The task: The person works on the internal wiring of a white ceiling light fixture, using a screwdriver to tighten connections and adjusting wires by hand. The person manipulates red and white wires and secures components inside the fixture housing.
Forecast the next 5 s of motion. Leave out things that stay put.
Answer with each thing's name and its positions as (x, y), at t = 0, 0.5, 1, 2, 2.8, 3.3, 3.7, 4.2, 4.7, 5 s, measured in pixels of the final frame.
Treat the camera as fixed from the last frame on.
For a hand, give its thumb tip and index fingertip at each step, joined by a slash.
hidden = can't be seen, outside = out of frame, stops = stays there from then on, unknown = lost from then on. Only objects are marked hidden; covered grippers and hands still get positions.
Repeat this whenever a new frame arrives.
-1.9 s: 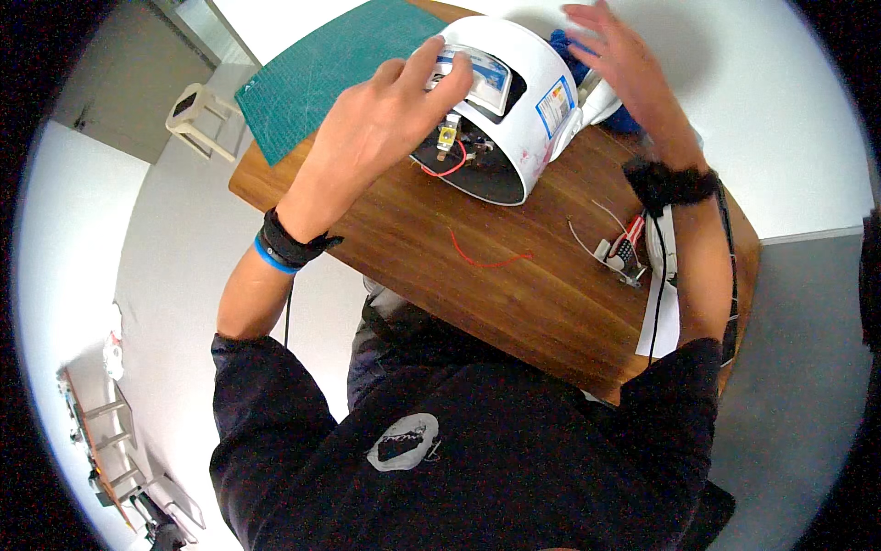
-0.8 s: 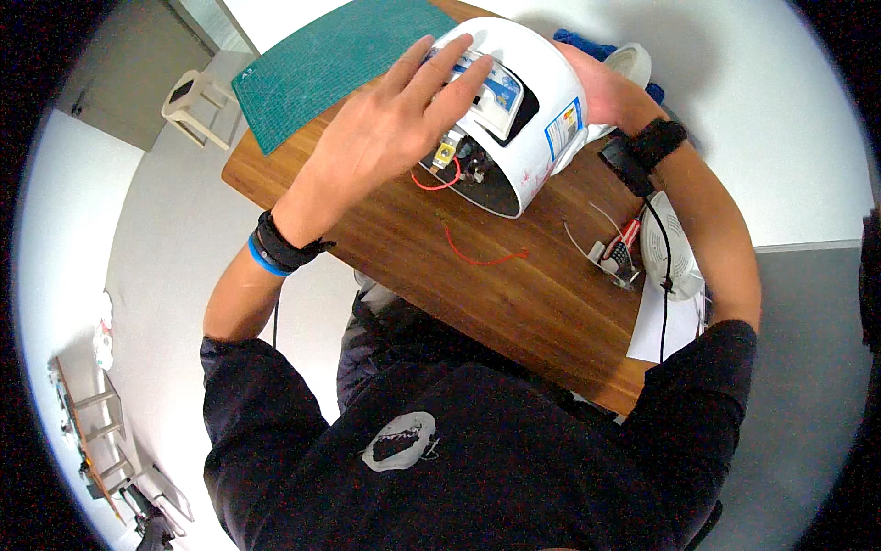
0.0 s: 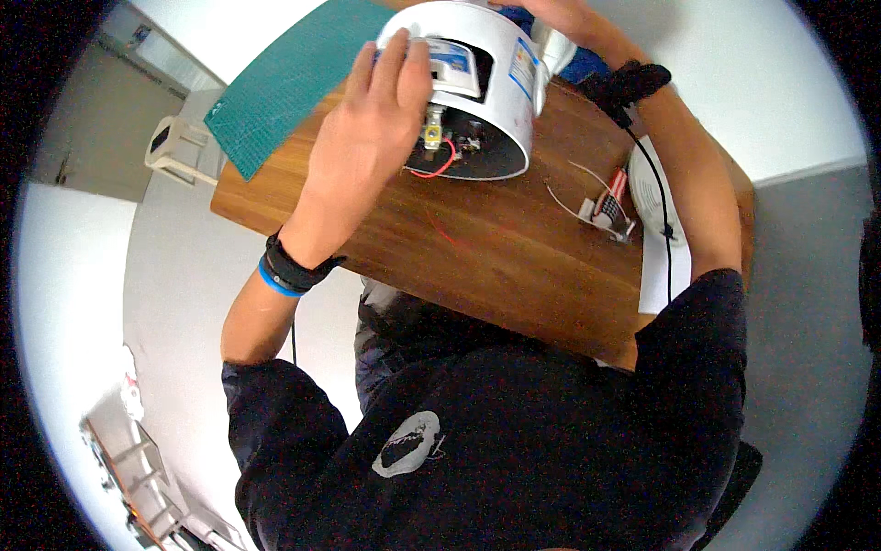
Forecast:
white round appliance housing: (465, 91) (480, 78) (478, 69) (464, 58) (451, 64) (442, 43) (439, 21) (449, 22) (461, 6) outside
white and blue control panel: (440, 66) (449, 47) (432, 55) (424, 59) (411, 78) (412, 61) (413, 13) (421, 11) (443, 6) (446, 5)
left hand: (405, 91)/(417, 43) (407, 69)/(423, 27) (385, 97)/(399, 28) (377, 94)/(388, 37) (366, 120)/(372, 62) (378, 99)/(375, 50) (393, 40)/(379, 12) (401, 29)/(390, 6) (416, 23)/outside (416, 23)/outside
right hand: outside (671, 122)/(670, 122) (679, 186)/(676, 172) (590, 64)/(588, 55) (564, 48)/(570, 56) (499, 12)/(498, 22) (572, 6)/(558, 26) (613, 51)/(608, 49) (666, 103)/(660, 92) (654, 93)/(650, 84)

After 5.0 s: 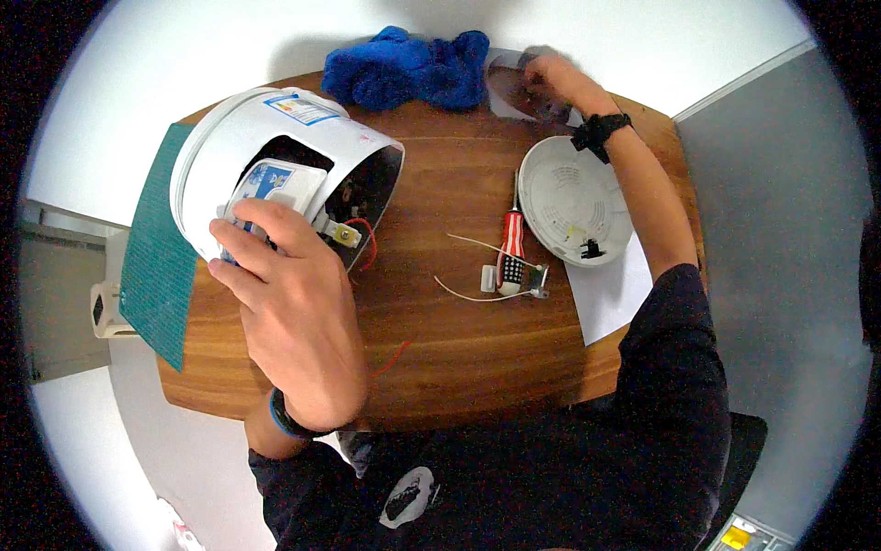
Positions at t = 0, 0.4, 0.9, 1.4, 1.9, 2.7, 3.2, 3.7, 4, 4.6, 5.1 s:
white round appliance housing: (289, 176) (289, 187) (290, 211) (297, 206) (308, 204) (309, 195) (305, 187) (304, 191) (305, 189) (316, 189) (315, 190)
white and blue control panel: (275, 197) (283, 191) (267, 182) (264, 177) (280, 172) (282, 157) (293, 132) (287, 129) (293, 129) (265, 114) (307, 130)
left hand: (261, 235)/(238, 210) (265, 225)/(242, 196) (252, 215)/(233, 197) (254, 221)/(235, 217) (285, 228)/(271, 143) (310, 211)/(281, 171) (296, 188)/(282, 145) (277, 170)/(274, 135) (278, 176)/(276, 143) (231, 137)/(245, 128) (290, 137)/(289, 120)
right hand: (532, 85)/(525, 78) (533, 76)/(533, 70) (363, 204)/(358, 194) (303, 189)/(286, 181) (306, 195)/(282, 186) (327, 147)/(298, 146) (325, 148)/(301, 147) (319, 160)/(299, 159) (317, 160)/(297, 148) stops

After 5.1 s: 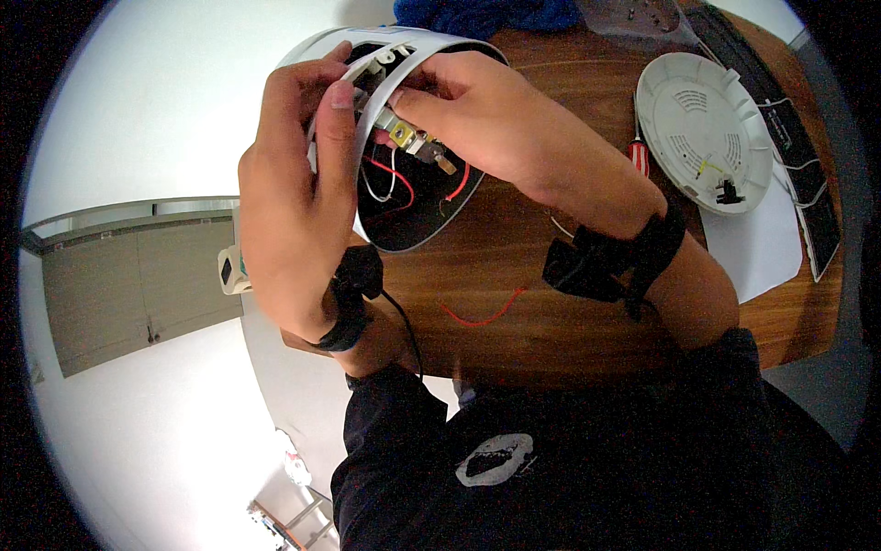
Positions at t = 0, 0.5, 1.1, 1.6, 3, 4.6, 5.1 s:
white and blue control panel: (358, 74) (359, 85) (364, 82) (376, 67) (360, 61) stops
left hand: (337, 85)/(339, 71) (370, 122)/(349, 77) (355, 140)/(350, 72) (341, 121)/(369, 41) (328, 111)/(347, 36) (329, 121)/(350, 35) (332, 119)/(348, 34)
right hand: (383, 103)/(369, 98) (390, 92)/(375, 100) (385, 97)/(370, 100) (385, 88)/(375, 103) (420, 87)/(415, 64) (426, 83)/(393, 83) (424, 78)/(394, 80)

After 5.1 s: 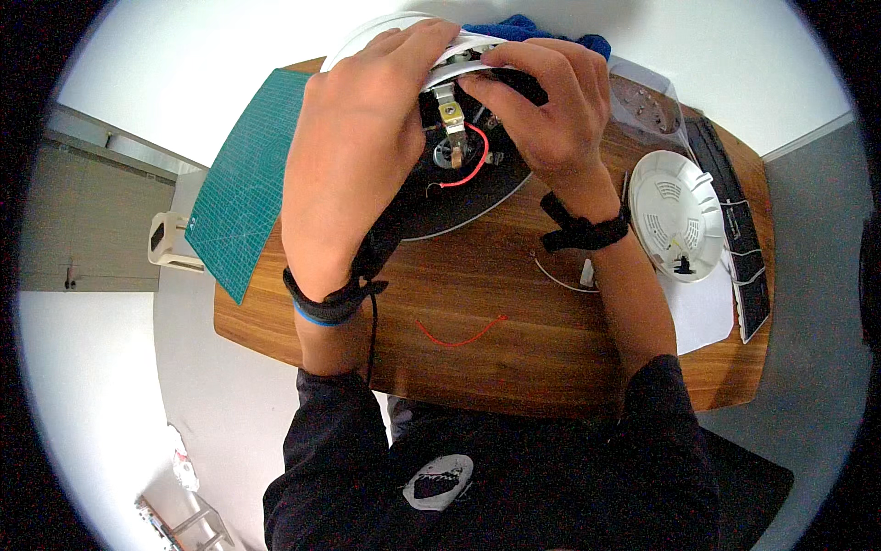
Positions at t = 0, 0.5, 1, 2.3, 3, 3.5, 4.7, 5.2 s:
left hand: (395, 91)/(462, 22) (397, 94)/(467, 22) (398, 95)/(469, 23) (406, 97)/(480, 28) (405, 104)/(480, 28) (405, 103)/(477, 28) (429, 98)/(475, 25) (420, 94)/(461, 27)
right hand: (485, 94)/(466, 84) (479, 93)/(477, 84) (480, 95)/(475, 89) (484, 97)/(489, 86) (499, 95)/(485, 71) (502, 98)/(479, 68) (491, 82)/(482, 64) (486, 79)/(496, 61)

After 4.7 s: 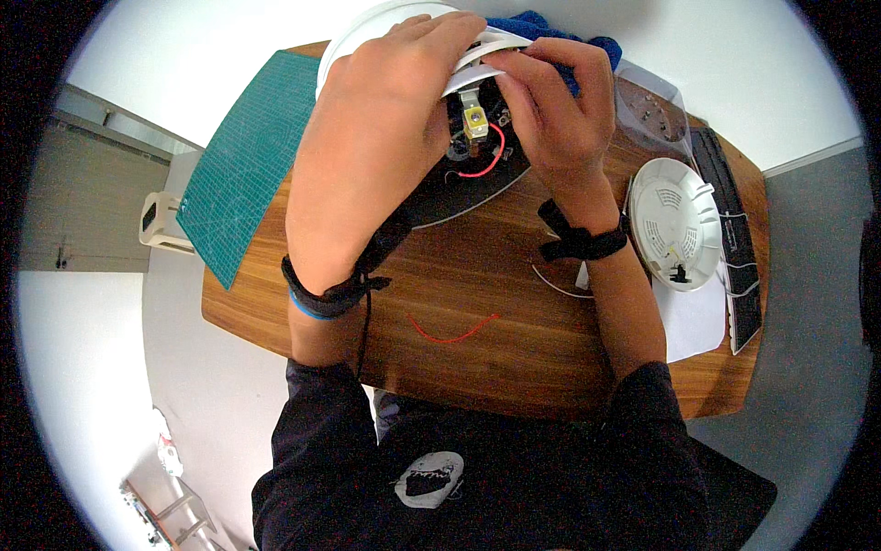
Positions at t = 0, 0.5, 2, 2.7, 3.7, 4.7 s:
white and blue control panel: (485, 39) (476, 33) (475, 42) (494, 35) (510, 32) (497, 30)
left hand: (438, 87)/(492, 16) (428, 83)/(477, 16) (450, 71)/(494, 17) (455, 74)/(489, 17) (480, 117)/(526, 11) (473, 118)/(500, 15)
right hand: (500, 75)/(494, 57) (496, 72)/(509, 54) (500, 59)/(511, 50) (501, 59)/(514, 47) (499, 59)/(506, 45) (505, 55)/(517, 39)

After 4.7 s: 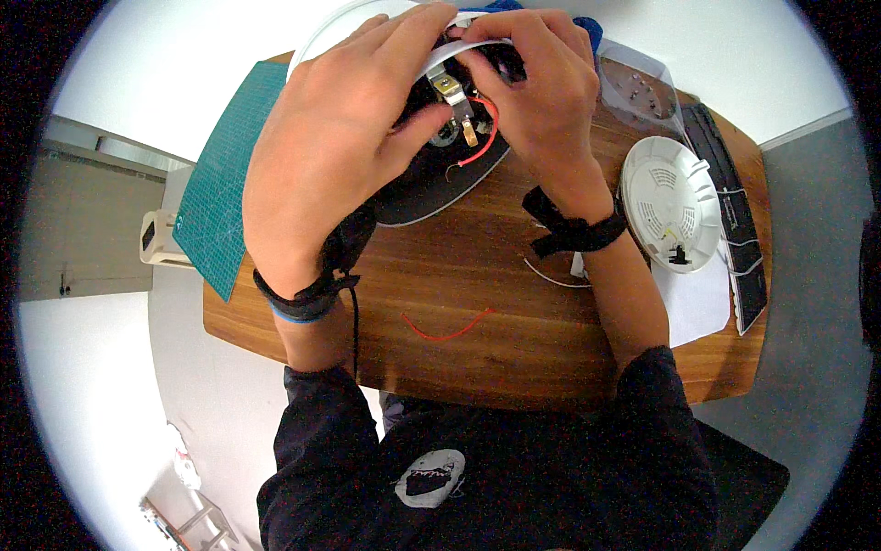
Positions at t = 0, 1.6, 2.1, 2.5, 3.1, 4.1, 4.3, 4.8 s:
white and blue control panel: (457, 19) (450, 24) (450, 24) (449, 24) (441, 34) (446, 24) stops
left hand: (443, 112)/(458, 4) (439, 100)/(451, 24) (437, 96)/(461, 10) (438, 97)/(461, 11) (433, 106)/(456, 17) (382, 78)/(454, 10) stops
right hand: (473, 45)/(482, 27) (468, 56)/(476, 36) (466, 55)/(474, 34) (460, 62)/(457, 37) (462, 61)/(455, 43) (458, 56)/(474, 37) (456, 57)/(474, 38) (452, 64)/(470, 39)

